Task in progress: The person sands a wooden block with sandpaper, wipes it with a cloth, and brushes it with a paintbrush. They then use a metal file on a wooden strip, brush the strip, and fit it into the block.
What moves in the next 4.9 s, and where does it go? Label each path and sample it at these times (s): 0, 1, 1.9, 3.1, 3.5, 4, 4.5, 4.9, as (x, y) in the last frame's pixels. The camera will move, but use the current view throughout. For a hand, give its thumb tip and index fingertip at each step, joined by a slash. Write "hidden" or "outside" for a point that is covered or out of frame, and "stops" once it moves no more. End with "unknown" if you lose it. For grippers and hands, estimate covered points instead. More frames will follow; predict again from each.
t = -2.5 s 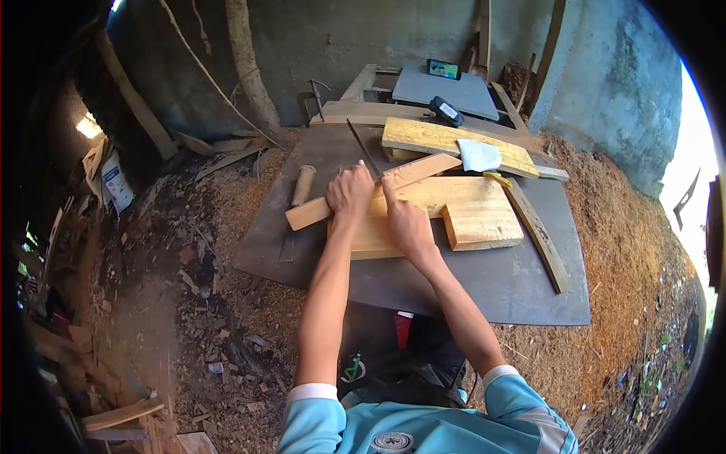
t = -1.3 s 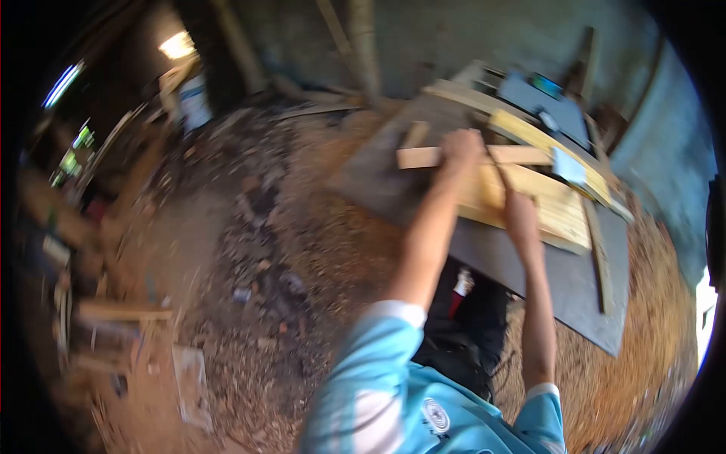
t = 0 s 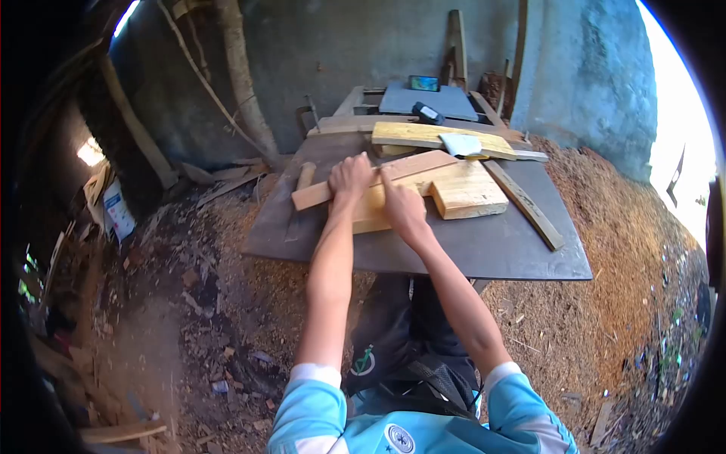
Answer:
long flat metal file blade: (375, 165) (374, 160) (377, 160) (412, 197) (409, 205) (403, 199) (375, 195) (327, 117)
left hand: (364, 158)/(361, 171) (364, 153)/(359, 169) (362, 153)/(358, 170) (376, 184)/(369, 178) (379, 175)/(374, 172) (412, 191)/(395, 211) (375, 173)/(377, 184) (334, 112)/(335, 114)
right hand: (392, 198)/(385, 172) (389, 185)/(383, 154) (384, 185)/(378, 159) (460, 247)/(451, 220) (447, 280)/(445, 238) (437, 281)/(434, 232) (397, 162)/(393, 149) (393, 172)/(393, 159)

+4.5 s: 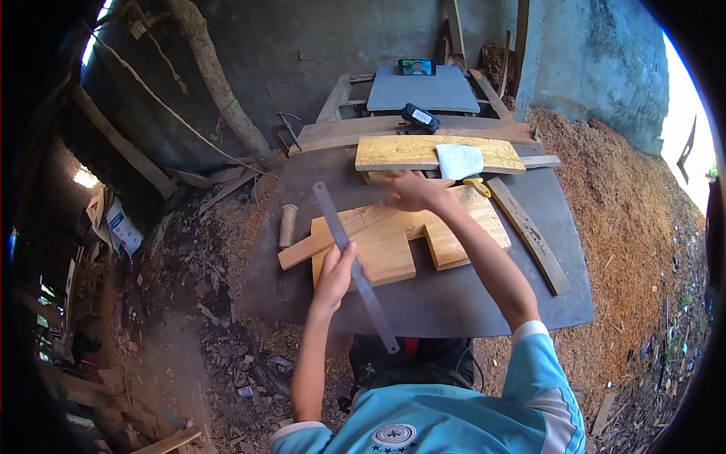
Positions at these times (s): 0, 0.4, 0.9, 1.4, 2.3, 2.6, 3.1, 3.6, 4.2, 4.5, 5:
long flat metal file blade: (355, 268) (283, 200) (320, 185) (331, 197) (330, 212) (330, 210) (332, 204) (330, 210) (328, 241) (333, 206) (333, 209)
notched wooden strip with pointed end: (365, 220) (363, 213) (365, 205) (344, 205) (344, 208) (347, 203) (346, 208) stops
left hand: (353, 242)/(357, 252) (289, 192)/(293, 189) (326, 215)/(334, 213) (332, 216)/(332, 224) (329, 246)/(325, 248) (327, 232)/(322, 233) (331, 215)/(328, 219) (328, 227)/(324, 233) (332, 282)/(327, 288) (331, 228)/(327, 230) (334, 233)/(329, 236)
right hand: (383, 204)/(378, 185) (379, 216)/(378, 200) (371, 211)/(375, 197) (348, 212)/(357, 198) (344, 214)/(355, 201) (344, 211)/(355, 199) (346, 215)/(353, 200) stops

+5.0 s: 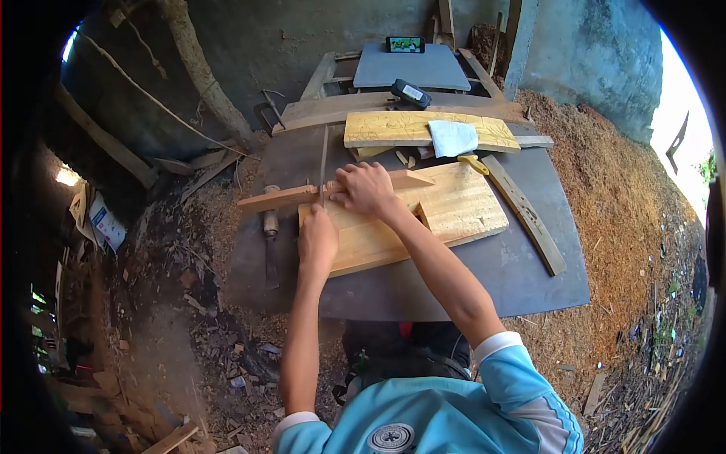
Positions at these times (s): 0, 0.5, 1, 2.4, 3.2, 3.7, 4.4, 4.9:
long flat metal file blade: (322, 187) (323, 270) (305, 269) (339, 187) (335, 229) (301, 161) (388, 94) (346, 137)
notched wooden strip with pointed end: (336, 191) (332, 195) (331, 199) (339, 198) (339, 198) (339, 198) (335, 200) (355, 168)
left hand: (324, 213)/(318, 217) (328, 323)/(326, 332) (337, 339)/(326, 349) (358, 250)/(353, 259) (298, 205)/(320, 188) (311, 164)/(308, 159) (346, 203)/(338, 193) (360, 172)/(350, 165)
right hand: (336, 196)/(345, 181) (337, 201)/(345, 183) (343, 203)/(347, 184) (354, 201)/(339, 200) (338, 222)/(338, 243) (343, 228)/(332, 226) (392, 153)/(373, 149) (381, 180)/(370, 154)

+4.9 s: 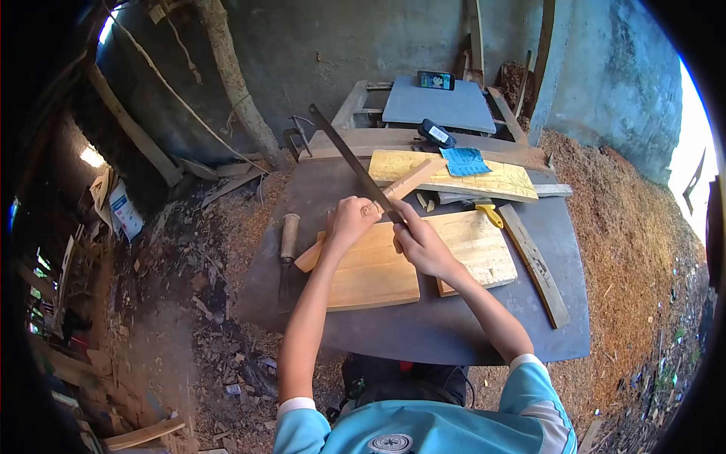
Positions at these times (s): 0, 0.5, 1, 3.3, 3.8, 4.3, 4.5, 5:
long flat metal file blade: (369, 182) (376, 196) (361, 190) hidden hidden hidden hidden (398, 242)
left hand: (380, 213)/(370, 205) (371, 225)/(360, 220) (368, 225)/(359, 218) unknown
right hand: (398, 227)/(390, 200) (401, 230)/(388, 199) (384, 223)/(370, 191) unknown

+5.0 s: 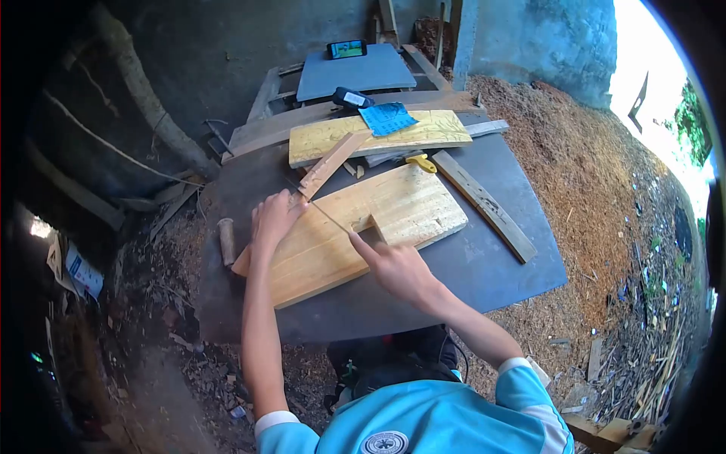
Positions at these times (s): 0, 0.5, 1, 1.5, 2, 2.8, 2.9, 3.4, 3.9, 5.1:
long flat metal file blade: (329, 217) (325, 214) (292, 185) (324, 220) (301, 193) (294, 191) (304, 199) (296, 192) (299, 195) (288, 185)
right hand: (375, 261)/(351, 227) (371, 253)/(351, 227) (319, 208)/(301, 182) (375, 268)/(351, 236) (340, 226)/(321, 198) (331, 219)/(310, 191) (342, 230)/(320, 200) (335, 229)/(314, 199) (336, 226)/(315, 195) (316, 206)/(296, 182)

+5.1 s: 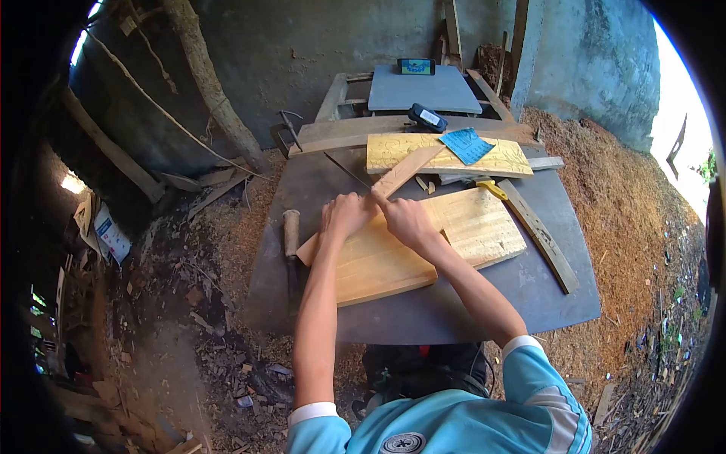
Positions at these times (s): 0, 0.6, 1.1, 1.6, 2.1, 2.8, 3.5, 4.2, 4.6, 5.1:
long flat metal file blade: (369, 188) (369, 188) (399, 216) (398, 212) (394, 205) (366, 188) (369, 187) (402, 218) (380, 198) (378, 195)
right hand: (393, 213)/(377, 186) (398, 220)/(383, 193) (440, 256)/(423, 224) (440, 251)/(421, 220) (437, 238)/(415, 208) (397, 215)/(377, 190) (398, 218)/(383, 191) (439, 256)/(422, 226) (415, 236)/(401, 206) (414, 233)/(395, 202)

